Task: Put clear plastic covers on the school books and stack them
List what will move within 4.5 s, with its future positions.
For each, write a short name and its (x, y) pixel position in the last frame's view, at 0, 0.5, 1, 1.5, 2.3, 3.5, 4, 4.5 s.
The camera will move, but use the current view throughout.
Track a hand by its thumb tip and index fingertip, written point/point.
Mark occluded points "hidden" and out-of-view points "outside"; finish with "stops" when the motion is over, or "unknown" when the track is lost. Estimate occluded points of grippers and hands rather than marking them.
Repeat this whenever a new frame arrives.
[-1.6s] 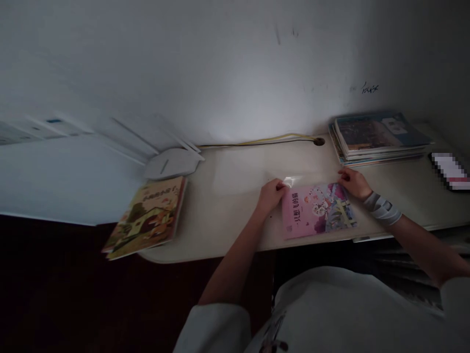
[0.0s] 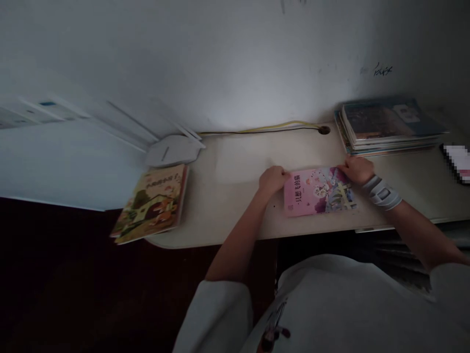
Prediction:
pink book in clear cover: (319, 191) (318, 197) (322, 202) (381, 118) (417, 116) (400, 121) (388, 118) (380, 121)
left hand: (287, 175)/(284, 178) (307, 175)/(301, 175) (308, 179)/(303, 182) (354, 154)/(356, 130) (378, 139)/(385, 131) (386, 128)/(381, 121) (392, 131)/(379, 117) (285, 156)/(277, 140)
right hand: (339, 164)/(345, 168) (320, 172)/(321, 174) (317, 176)/(321, 179) (366, 117)/(368, 124) (394, 127)/(397, 133) (392, 118)/(392, 125) unknown

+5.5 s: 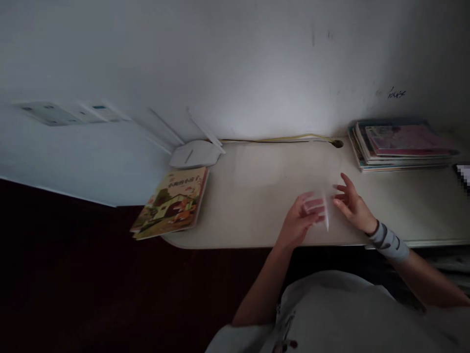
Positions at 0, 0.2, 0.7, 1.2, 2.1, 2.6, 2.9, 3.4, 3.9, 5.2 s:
peach picture book with house illustration: (173, 201) (173, 201) (173, 201) (170, 202) (305, 199) (320, 203) (304, 204) (315, 206) (310, 204) (311, 206)
clear plastic book cover: (317, 204) (304, 182) (297, 202) (342, 201) (342, 201) (342, 201) (342, 201) (342, 201) (342, 201) (346, 200)
left hand: (319, 213)/(314, 197) (295, 204)/(292, 191) (239, 219)/(211, 206) (190, 210)/(191, 206) (299, 201)/(301, 205) (300, 204)/(301, 210) (282, 212)/(285, 214) (279, 210)/(272, 194) (327, 230)/(340, 221) (342, 233)/(348, 219)
right hand: (336, 200)/(343, 173) (343, 204)/(354, 172) (331, 229)/(321, 212) (348, 236)/(336, 217) (347, 235)/(337, 216) (349, 232)/(338, 221) (385, 205)/(371, 183) (347, 224)/(339, 217) (351, 228)/(356, 205) (349, 233)/(358, 206)

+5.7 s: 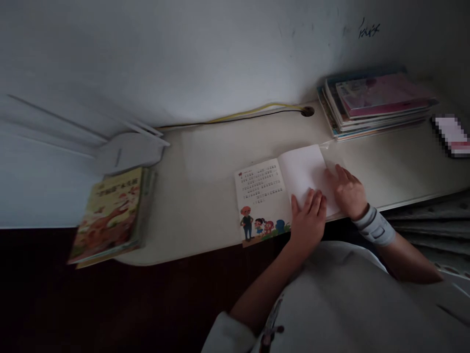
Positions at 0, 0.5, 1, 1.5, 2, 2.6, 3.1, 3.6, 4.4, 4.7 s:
peach picture book with house illustration: (285, 192) (286, 194) (285, 197) (287, 197) (287, 197) (292, 193) (300, 191) (301, 192) (288, 182) (289, 189)
clear plastic book cover: (312, 184) (311, 186) (310, 188) (312, 190) (314, 188) (321, 185) (327, 182) (323, 186) (288, 177) (283, 187)
left hand: (321, 213)/(327, 199) (320, 213)/(326, 201) (317, 217)/(325, 206) (323, 208)/(327, 195) (308, 160)/(313, 162) (314, 151)/(317, 148) (316, 144)/(318, 140) unknown
right hand: (333, 182)/(326, 170) (323, 153)/(320, 152) (325, 147)/(323, 150) (322, 151)/(320, 153) (327, 149)/(324, 149) (336, 166)/(338, 152) (354, 166)/(355, 151) (341, 174)/(345, 175) (322, 154)/(323, 132) (318, 175)/(326, 154)

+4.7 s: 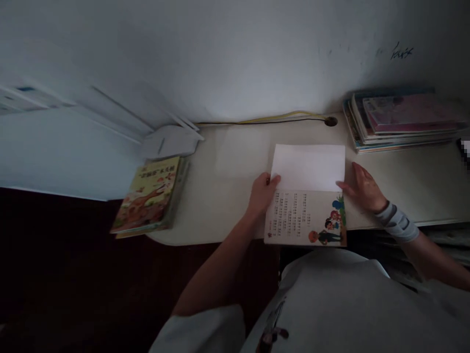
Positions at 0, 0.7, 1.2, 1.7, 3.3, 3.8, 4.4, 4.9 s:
peach picture book with house illustration: (307, 192) (313, 186) (312, 181) (312, 184) (315, 175) (313, 170) (313, 175) (313, 176)
clear plastic book cover: (307, 190) (312, 176) (309, 167) (309, 172) (313, 168) stops
left hand: (279, 176)/(275, 184) (288, 189)/(286, 191) (297, 183)/(280, 161) (298, 172)/(288, 156) (330, 239)/(325, 209) (329, 242)/(328, 214) (320, 177)/(322, 157) (315, 161)/(316, 148)
right hand: (336, 183)/(345, 163) (334, 165)/(351, 177) (335, 167)/(342, 157) (309, 192)/(307, 169) (323, 209)/(309, 203) (318, 200)/(303, 193) (318, 203)/(309, 196) (319, 208)/(308, 199)

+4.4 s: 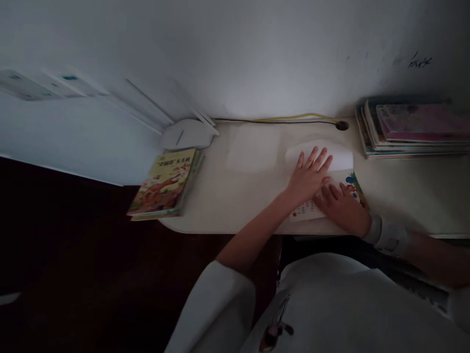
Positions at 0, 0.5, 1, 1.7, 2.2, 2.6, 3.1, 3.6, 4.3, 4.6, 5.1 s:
peach picture book with house illustration: (322, 176) (321, 178) (319, 174) (313, 169) (317, 180) (318, 176) (315, 174) (316, 179) (320, 179) (319, 176) (314, 172)
clear plastic book cover: (321, 169) (320, 170) (318, 167) (310, 160) (317, 175) (317, 169) (314, 169) (315, 174) (319, 177) (318, 174) (314, 170)
left hand: (328, 179)/(331, 160) (324, 163)/(325, 151) (289, 132)/(289, 136) (291, 158)/(289, 155) (295, 162)/(292, 162) (293, 165)/(292, 164) (286, 162)/(286, 164) (284, 159)/(279, 174) (294, 173)/(292, 171) (293, 170)/(290, 168) (287, 166)/(285, 163)
right hand: (324, 205)/(315, 197) (324, 210)/(314, 201) (324, 206)/(314, 197) (353, 150)/(353, 145) (345, 158)/(355, 168) (350, 163)/(350, 169) (347, 166)/(352, 167) (355, 175)/(354, 178) (352, 161)/(361, 171) (345, 151)/(359, 165) (353, 157)/(349, 160)

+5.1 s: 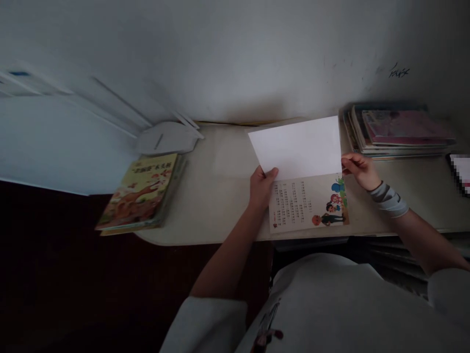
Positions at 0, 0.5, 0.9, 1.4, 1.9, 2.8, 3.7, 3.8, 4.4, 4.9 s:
peach picture book with house illustration: (305, 176) (304, 182) (303, 179) (303, 178) (306, 179) (307, 188) (310, 201) (309, 202) (315, 202) (353, 177)
clear plastic book cover: (305, 175) (304, 178) (303, 175) (302, 174) (305, 175) (307, 182) (310, 198) (309, 199) (314, 202) (314, 190)
left hand: (278, 170)/(276, 167) (279, 176)/(276, 170) (278, 176)/(277, 170) (278, 176)/(275, 173) (279, 176)/(275, 176) (274, 178)/(273, 183) (310, 206)/(303, 180) (310, 198)/(301, 181) (313, 181)/(305, 184) (271, 164)/(308, 166)
right hand: (342, 161)/(339, 164) (337, 175)/(332, 175) (338, 168)/(334, 171) (336, 171)/(335, 173) (336, 166)/(335, 169) (336, 177)/(337, 180) (317, 208)/(314, 188) (318, 206)/(313, 194) (320, 231)/(303, 229) (356, 169)/(351, 164)

